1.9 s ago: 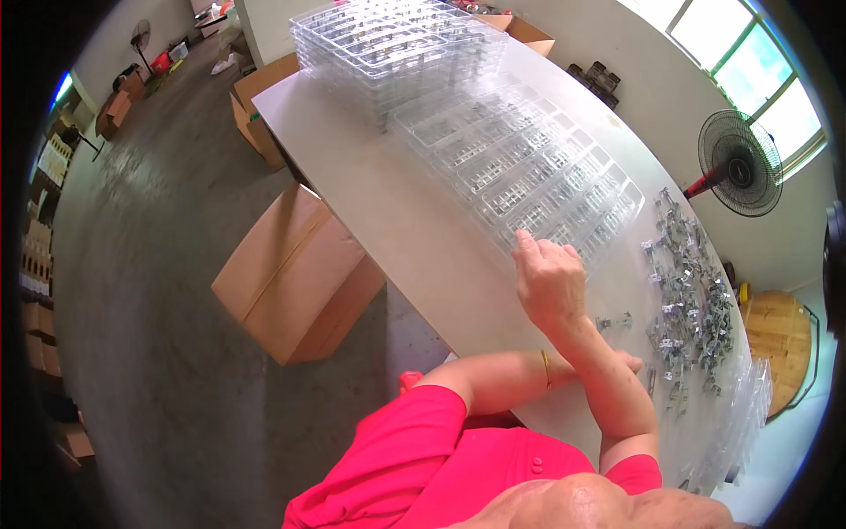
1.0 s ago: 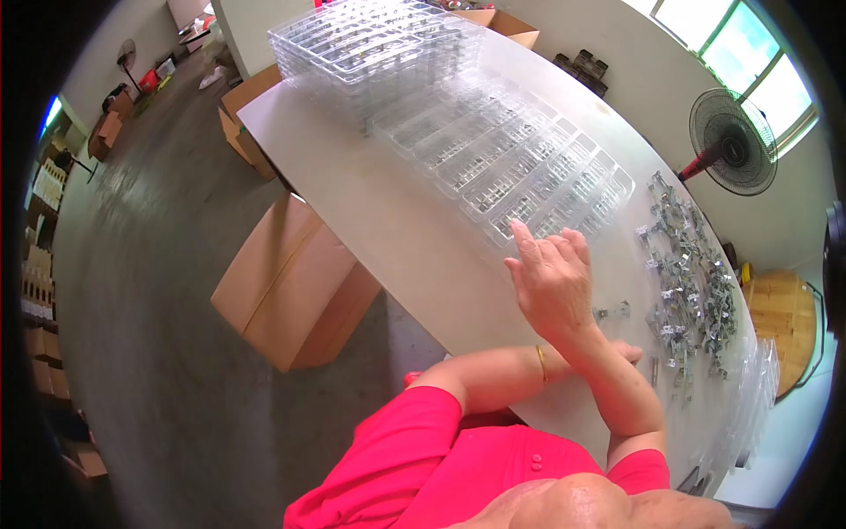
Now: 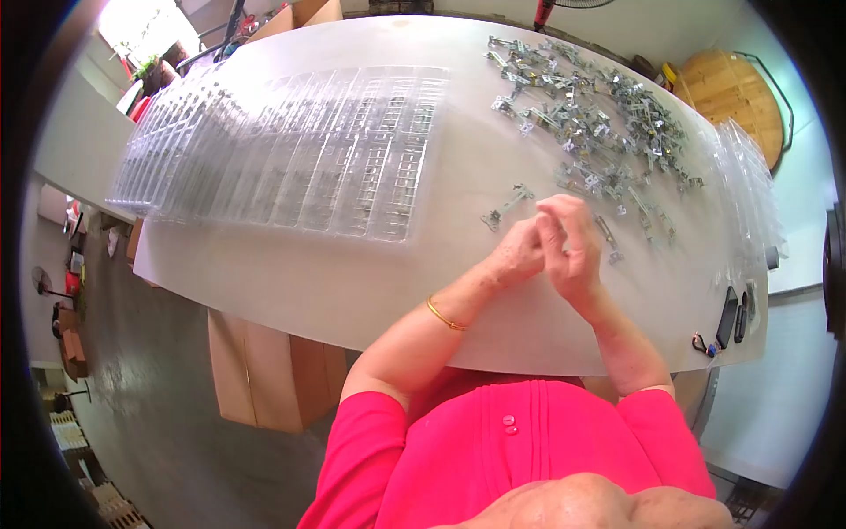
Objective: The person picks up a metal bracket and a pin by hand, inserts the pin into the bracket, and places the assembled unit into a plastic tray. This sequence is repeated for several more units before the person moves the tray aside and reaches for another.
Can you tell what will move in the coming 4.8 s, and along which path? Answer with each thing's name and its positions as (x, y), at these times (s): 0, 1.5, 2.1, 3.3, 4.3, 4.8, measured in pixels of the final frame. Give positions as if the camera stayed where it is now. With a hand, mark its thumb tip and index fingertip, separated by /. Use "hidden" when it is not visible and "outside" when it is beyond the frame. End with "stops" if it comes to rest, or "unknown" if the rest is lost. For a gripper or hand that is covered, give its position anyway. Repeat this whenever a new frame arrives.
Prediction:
metal bracket with brass fitting: (506, 206) (528, 194) (536, 202) (536, 197) (542, 201) (544, 208)
left hand: (564, 232)/(566, 230) (522, 195)/(518, 194) (531, 202)/(527, 205) (526, 197)/(528, 208) (531, 200)/(532, 212) (536, 206)/(534, 217)
right hand: (543, 221)/(543, 209) (559, 225)/(554, 223) (562, 226)/(557, 224) unknown

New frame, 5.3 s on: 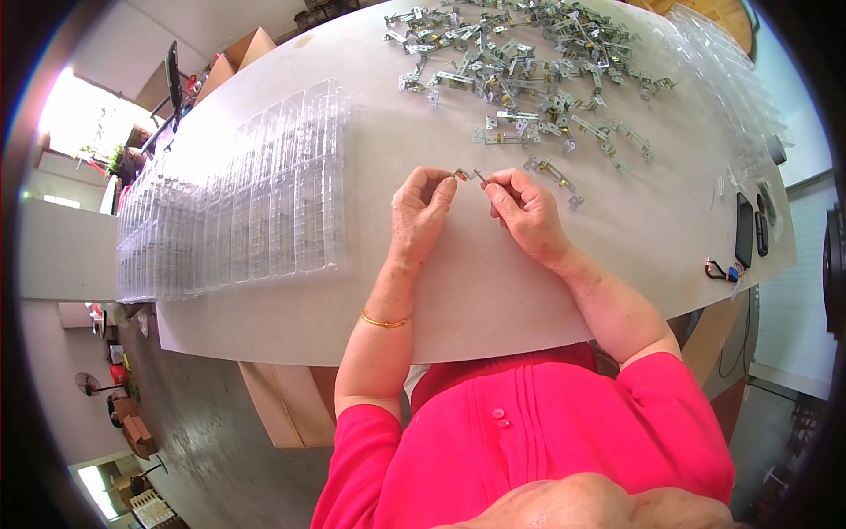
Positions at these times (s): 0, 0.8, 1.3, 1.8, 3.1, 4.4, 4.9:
metal bracket with brass fitting: (461, 175) (468, 184) (474, 186) (463, 176) (474, 184) (477, 192) (474, 196)
thin metal pin: (480, 177) (483, 174) (497, 167) (485, 174) (484, 176) (482, 184) (493, 171)
left hand: (451, 179)/(449, 182) (466, 191)/(459, 186) (469, 195)/(462, 191) (452, 183)/(450, 180) (463, 193)/(457, 190) (470, 195)/(465, 197) (463, 202)/(478, 175)
right hand: (491, 190)/(486, 190) (494, 190)/(484, 175) (497, 180)/(498, 175) (492, 184)/(492, 183) (494, 185)/(493, 181) (489, 189)/(482, 184) (501, 174)/(490, 176)

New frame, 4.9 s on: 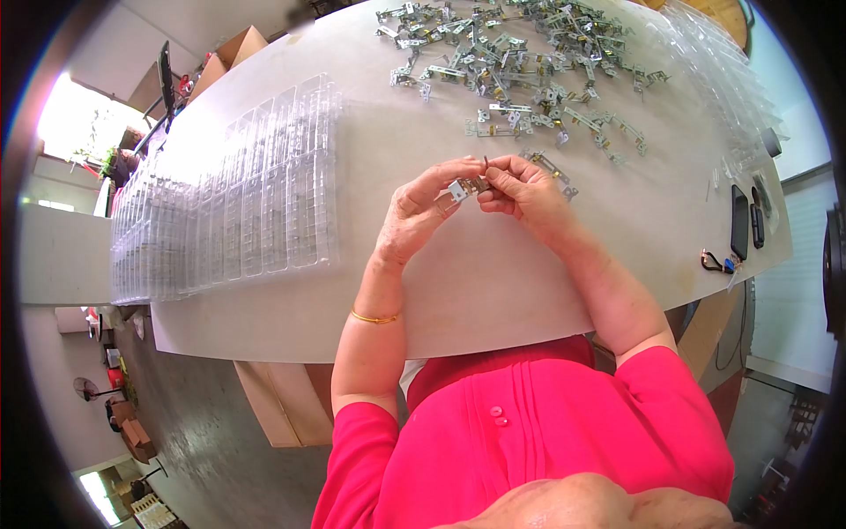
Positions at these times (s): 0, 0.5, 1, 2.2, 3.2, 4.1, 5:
metal bracket with brass fitting: (467, 188) (448, 174) (450, 178) (460, 179) (476, 191) (467, 198) (465, 167)
thin metal pin: (485, 163) (472, 172) (467, 179) (491, 160) (470, 176) stops
left hand: (455, 195)/(471, 167) (445, 178)/(457, 179) (445, 179)/(449, 175) (451, 181)/(461, 181) (461, 189)/(465, 184) (468, 197)/(471, 187) (462, 184)/(460, 161)
right hand: (493, 166)/(482, 168) (484, 181)/(476, 180) (480, 190)/(477, 184) (495, 169)/(492, 170) (487, 178)/(477, 182) (485, 180)/(481, 185) (490, 182)/(486, 174)

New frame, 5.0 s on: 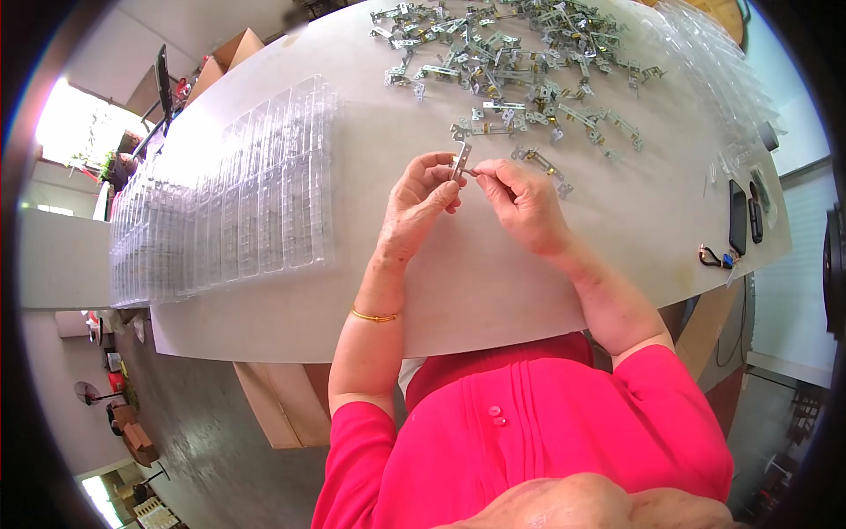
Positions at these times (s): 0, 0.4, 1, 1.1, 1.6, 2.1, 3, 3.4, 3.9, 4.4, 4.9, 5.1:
metal bracket with brass fitting: (459, 165) (467, 168) (475, 177) (476, 183) (469, 183) (368, 128) (174, 256) (182, 247) hidden hidden hidden hidden
thin metal pin: (469, 172) (471, 176) (490, 147) (484, 152) (481, 154) (468, 173) (462, 184) (461, 185) (454, 194) (439, 246) (440, 277) (444, 289)
metal bracket with brass fitting: (543, 167) (543, 167) (543, 167) (543, 167) (543, 167) (543, 167) (543, 167) (543, 167) (543, 167) (543, 167) (556, 178) (563, 167)
left hand: (456, 182)/(454, 159) (463, 191)/(459, 160) (462, 193)/(470, 177) (464, 198)/(473, 180) (470, 193)/(461, 180) (366, 160)/(360, 153) (177, 253)/(176, 257) (182, 250)/(179, 255) (177, 227)/(176, 226) (518, 161)/(530, 136) (537, 173)/(546, 168) (550, 179)/(547, 162)
right hand: (484, 180)/(480, 171) (481, 189)/(481, 184) (502, 154)/(498, 152) (496, 159)/(491, 160) (490, 161)/(486, 162) (477, 178)/(471, 182) (470, 187)/(469, 191) (470, 188)/(468, 190) (468, 197)/(466, 194) (453, 247)/(448, 246) (466, 273)/(459, 268) (471, 287)/(468, 280)

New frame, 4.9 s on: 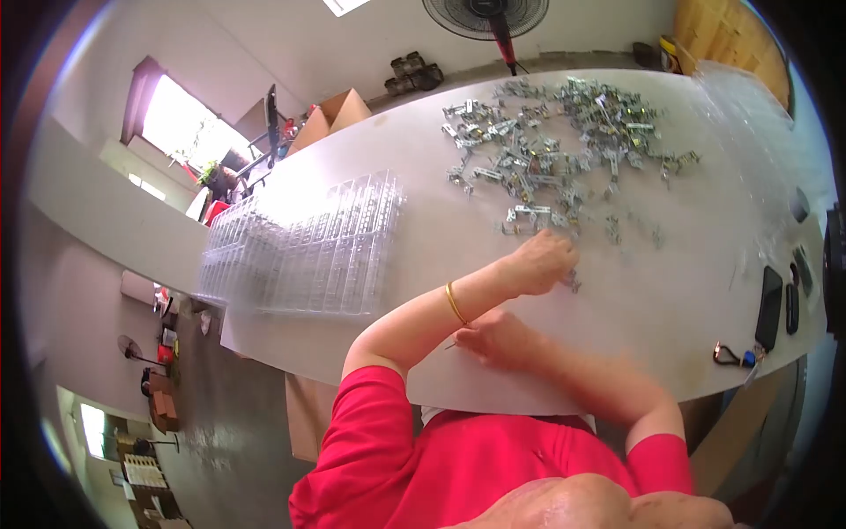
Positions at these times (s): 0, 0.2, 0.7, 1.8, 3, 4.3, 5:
thin metal pin: (451, 345) (452, 355) (462, 335) (497, 232) (490, 240) (492, 239) (496, 236)
metal bracket with brass fitting: (570, 275) (572, 266) (482, 233) (477, 243) (484, 253) (475, 240) (489, 250)
left hand: (554, 270)/(562, 266) (560, 276)/(559, 261) (482, 224)/(484, 229) (491, 246)/(479, 239) (484, 260)/(478, 250) (476, 250)/(466, 242) (483, 260)/(478, 245)
right hand: (472, 346)/(467, 341) (474, 358)/(472, 352) (472, 336)/(472, 338) (503, 240)/(501, 243) (497, 245)/(497, 244) (497, 247)/(501, 247) (502, 243)/(497, 245)

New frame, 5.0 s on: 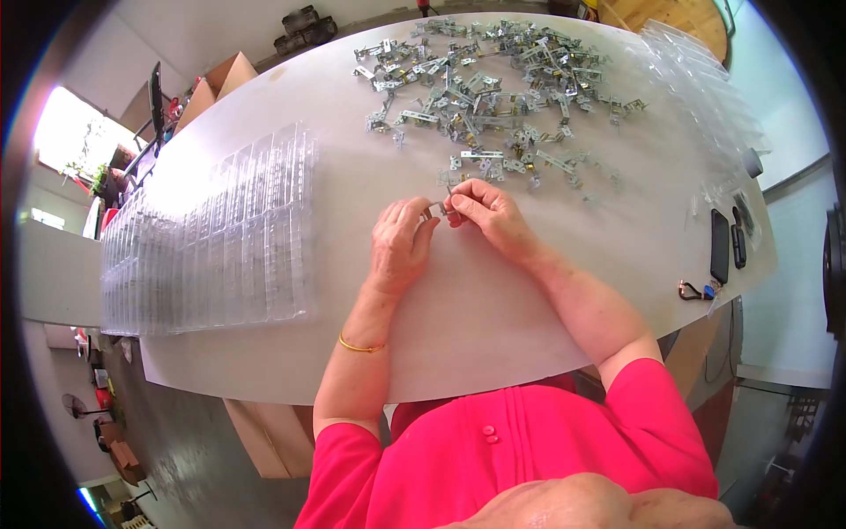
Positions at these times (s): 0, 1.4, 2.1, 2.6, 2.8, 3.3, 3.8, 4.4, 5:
thin metal pin: (448, 189) (470, 177) (437, 203) (434, 204) (435, 204) (434, 204) (454, 185) (438, 200) (434, 206)
metal bracket with brass fitting: (440, 208) (435, 186) (407, 193) (421, 204) (421, 203) (428, 209) (430, 211) (420, 205) (438, 219)
left hand: (433, 220)/(429, 203) (400, 201)/(405, 178) (398, 198)/(414, 207) (414, 203)/(419, 216) (412, 202)/(417, 217) (425, 210)/(419, 219) (430, 212)/(426, 221) (411, 204)/(421, 219) (441, 225)/(432, 228)
right hand: (458, 197)/(449, 201) (476, 180)/(468, 182) (445, 208)/(439, 209) (443, 211)/(440, 214) (443, 211)/(441, 215) (446, 210)/(443, 203) (456, 198)/(457, 195) (445, 208)/(442, 207) (445, 211)/(440, 212)

